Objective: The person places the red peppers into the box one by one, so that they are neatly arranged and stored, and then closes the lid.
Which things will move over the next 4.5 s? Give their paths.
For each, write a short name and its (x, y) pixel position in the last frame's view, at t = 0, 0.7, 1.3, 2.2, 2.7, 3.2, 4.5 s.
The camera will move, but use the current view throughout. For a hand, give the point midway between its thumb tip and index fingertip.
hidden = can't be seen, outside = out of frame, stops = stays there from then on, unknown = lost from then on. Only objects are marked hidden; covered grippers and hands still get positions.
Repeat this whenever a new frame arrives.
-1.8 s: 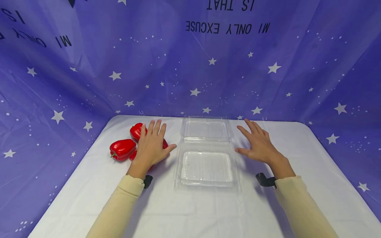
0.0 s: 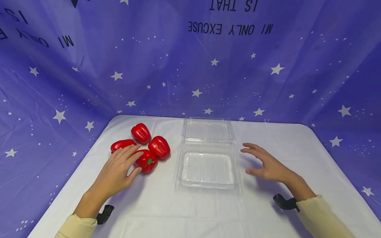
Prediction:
right hand: (243, 162) (237, 164) stops

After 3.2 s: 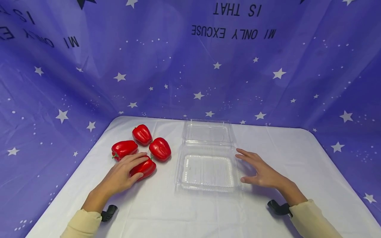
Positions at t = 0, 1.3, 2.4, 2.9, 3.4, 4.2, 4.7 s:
red bell pepper: (143, 168) (142, 168) (152, 164) (159, 163) (174, 160) (192, 159) (197, 160)
left hand: (144, 167) (142, 167) (151, 165) (160, 164) (175, 162) (195, 159) (199, 160)

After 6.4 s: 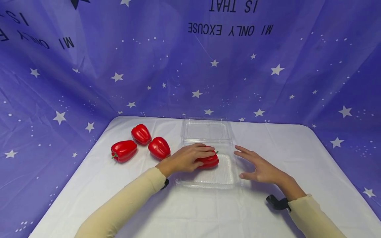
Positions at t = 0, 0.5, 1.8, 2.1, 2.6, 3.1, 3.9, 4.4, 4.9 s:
red bell pepper: (207, 159) (212, 159) (218, 158) stops
left hand: (208, 159) (212, 160) (218, 161) (218, 161) (219, 162) (219, 161) (219, 160) (205, 148) (171, 165)

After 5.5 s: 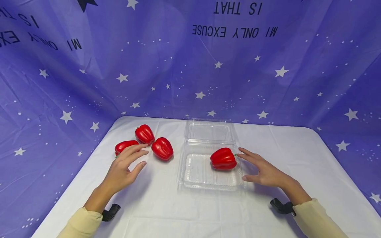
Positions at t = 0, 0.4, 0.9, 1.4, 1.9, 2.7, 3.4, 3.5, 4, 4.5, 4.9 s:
left hand: (145, 158) (150, 151) (158, 146) (160, 148) (159, 148) (163, 149) stops

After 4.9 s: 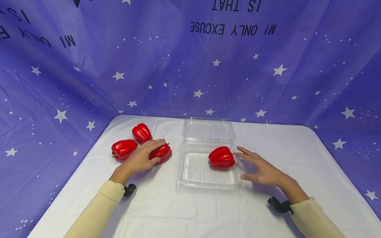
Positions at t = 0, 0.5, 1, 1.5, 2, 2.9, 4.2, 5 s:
red bell pepper: (160, 153) (160, 153) (159, 153) (157, 152) (157, 153) (174, 163) (185, 163) (192, 165)
left hand: (161, 152) (161, 152) (159, 152) (156, 152) (158, 156) (173, 167) (185, 169) (194, 171)

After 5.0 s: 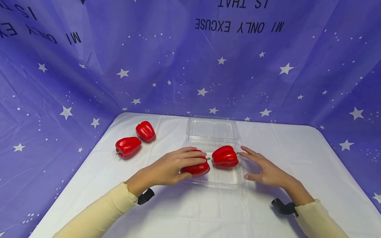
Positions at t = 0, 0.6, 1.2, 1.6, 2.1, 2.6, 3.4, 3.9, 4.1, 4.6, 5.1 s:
red bell pepper: (195, 164) (203, 165) (198, 159) (199, 158) (199, 156) stops
left hand: (198, 169) (205, 169) (202, 165) (203, 163) (203, 162) (202, 158) (201, 157) (201, 157) (201, 157) (194, 152) (149, 143)

